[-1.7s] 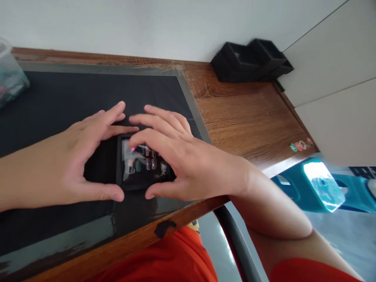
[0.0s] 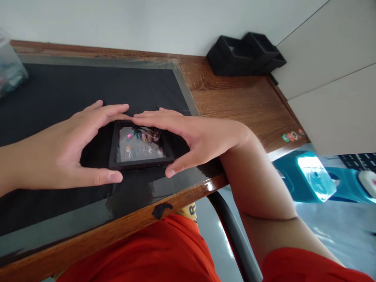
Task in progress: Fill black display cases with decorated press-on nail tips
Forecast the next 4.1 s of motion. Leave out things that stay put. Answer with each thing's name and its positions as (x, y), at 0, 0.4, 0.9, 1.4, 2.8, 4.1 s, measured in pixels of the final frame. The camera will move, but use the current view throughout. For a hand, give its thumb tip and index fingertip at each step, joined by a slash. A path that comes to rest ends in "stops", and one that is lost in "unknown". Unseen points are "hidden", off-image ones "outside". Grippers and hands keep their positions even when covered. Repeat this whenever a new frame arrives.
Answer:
black hinged display case: (141, 146) (134, 145) (134, 135) (140, 105) (135, 104) (178, 48)
small pale pink nail tip: hidden hidden (138, 132) (142, 114) hidden hidden
teal nail tip with bright pink gem: (130, 135) (130, 135) (130, 135) (130, 108) hidden hidden
blue-teal nail tip with yellow gems: hidden hidden (132, 132) (136, 111) hidden hidden
large mauve jeweled nail tip: (156, 136) (156, 136) (156, 136) (156, 116) hidden hidden
brownish pink nail tip: hidden hidden (144, 130) (148, 113) hidden hidden
left hand: (114, 169)/(124, 107) (122, 156)/(124, 106) (127, 154)/(120, 107) unknown
right hand: (165, 176)/(125, 126) (159, 159)/(123, 133) (150, 117)/(135, 104) (151, 88)/(145, 83) (149, 108)/(142, 96) (201, 50)/(187, 59)

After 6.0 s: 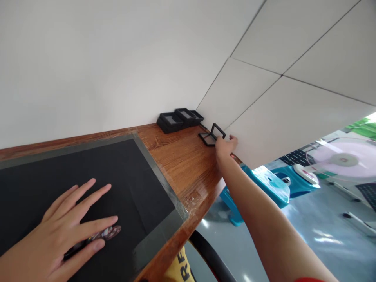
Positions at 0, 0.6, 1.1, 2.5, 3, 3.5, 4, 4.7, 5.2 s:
black hinged display case: (170, 119) (169, 118) (162, 110) (76, 176) (76, 169) (86, 164) (70, 164) (70, 164) (95, 160)
left hand: (96, 235)/(114, 216) (103, 235)/(115, 197) (98, 218)/(101, 186) (83, 207)/(84, 174) (71, 178)/(66, 162) (79, 186)/(69, 169) (72, 188)/(63, 182) (70, 184)/(58, 181) (74, 176)/(64, 171)
right hand: (219, 128)/(227, 126) (168, 126)/(171, 119) (165, 121)/(165, 118) (103, 184)/(102, 193) (100, 181)/(92, 187) (87, 192)/(95, 188) (77, 189)/(83, 186) (93, 171)/(94, 173) (105, 149)/(108, 150)

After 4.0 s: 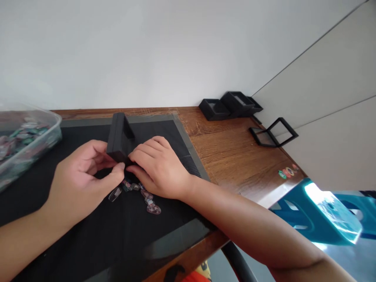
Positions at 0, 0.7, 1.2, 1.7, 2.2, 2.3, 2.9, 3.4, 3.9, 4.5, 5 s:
black hinged display case: (121, 139) (122, 140) (142, 139) (151, 142) (154, 134) (153, 136) (154, 132) stops
small pale pink nail tip: hidden hidden hidden hidden hidden hidden (137, 184) (134, 178) (135, 176) (146, 145) (142, 144)
left hand: (122, 164)/(114, 155) (121, 159)/(111, 154) (122, 152)/(113, 144) (127, 158)/(132, 155) (131, 168)/(133, 157) (125, 170)/(135, 161) (118, 187)/(127, 178) (123, 180)/(124, 181) (123, 180)/(118, 183) (122, 182)/(113, 173) (122, 187)/(122, 167)
right hand: (126, 166)/(129, 163) (142, 152)/(141, 154) (157, 130)/(155, 132) (163, 118)/(161, 126) (171, 108)/(163, 120) (171, 109)/(164, 120) (140, 168)/(145, 158) (133, 181)/(136, 178) (138, 175)/(142, 178) (152, 143)/(152, 147) (147, 140)/(145, 144)

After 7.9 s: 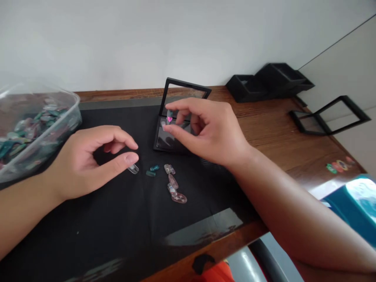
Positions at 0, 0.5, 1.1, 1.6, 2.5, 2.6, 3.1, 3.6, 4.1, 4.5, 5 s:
teal nail tip with bright pink gem: (169, 118) (172, 126) stops
translucent pink decorated nail tip: (133, 168) (129, 168) (138, 151) (140, 159) (179, 130) stops
blue-teal nail tip with yellow gems: (154, 168) (154, 168) (154, 168) (154, 168) (154, 168) (154, 168) (155, 169) (156, 170) (150, 166) (148, 163) (151, 167)
left hand: (136, 153)/(136, 152) (137, 169)/(137, 162) (140, 149)/(133, 146) (138, 151)/(137, 158) (152, 171)/(154, 158) (151, 173)/(157, 159) (149, 170)/(155, 170) (150, 166)/(153, 168) (148, 165)/(150, 180) (147, 166)/(150, 183) (150, 176)/(149, 169)
right hand: (166, 128)/(162, 111) (173, 133)/(168, 122) (150, 163)/(142, 147) (144, 164)/(137, 163) (181, 129)/(181, 132) (180, 133)/(181, 137) (177, 143)/(177, 148) (160, 174)/(164, 173) (151, 174)/(143, 160) (148, 170)/(148, 158) (152, 172)/(151, 161)

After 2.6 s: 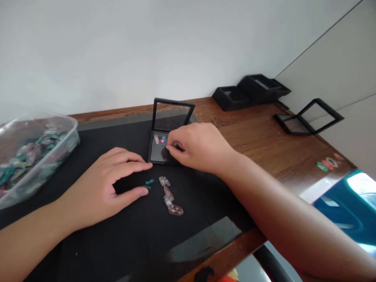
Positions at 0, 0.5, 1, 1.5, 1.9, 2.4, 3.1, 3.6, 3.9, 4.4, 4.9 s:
blue-teal nail tip with yellow gems: (150, 182) (149, 182) (149, 182) (142, 179) (140, 176) (143, 180) (135, 183) (137, 184) (140, 181) (159, 156) (161, 148)
left hand: (146, 186)/(151, 171) (144, 183)/(150, 182) (143, 179)/(145, 181) (141, 179)/(143, 192) (139, 179)/(141, 196) (143, 188)/(142, 182) (135, 189)/(124, 196) (140, 188)/(132, 197) (138, 186)/(133, 190) (139, 182)/(135, 183) (147, 188)/(148, 181)
right hand: (171, 144)/(172, 148) (167, 154)/(168, 159) (152, 186)/(156, 185) (142, 187)/(135, 174) (139, 184)/(139, 172) (144, 185)/(142, 174) (140, 187)/(138, 184) (139, 190)/(131, 175) (142, 185)/(137, 177) (150, 162)/(152, 142) (162, 150)/(158, 141)

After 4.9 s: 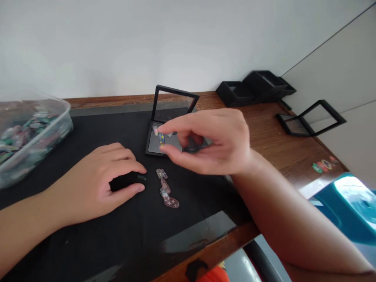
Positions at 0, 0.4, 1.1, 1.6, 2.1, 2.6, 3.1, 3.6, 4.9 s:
blue-teal nail tip with yellow gems: (162, 139) (179, 136) (176, 135) stops
silver jeweled nail tip: (159, 172) (159, 172) (159, 172) (159, 172) (159, 175) (180, 136) (178, 143) (134, 168) (127, 177)
dark green nail tip: (142, 178) (142, 178) (142, 178) (136, 183) (136, 182) (135, 180) (135, 178) hidden hidden
left hand: (144, 180)/(145, 173) (142, 175)/(143, 179) (140, 180)/(145, 179) (135, 181)/(139, 181) (138, 181)/(137, 182) (138, 176)/(137, 175) (121, 160)/(136, 164) (133, 175)/(135, 161) unknown
right hand: (163, 141)/(158, 131) (181, 140)/(181, 136) (176, 137)/(178, 133) (173, 164)/(164, 163) (166, 172)/(160, 179) (183, 136)/(186, 142) (177, 147)/(183, 149) (127, 189)/(138, 171) (119, 200)/(130, 182)

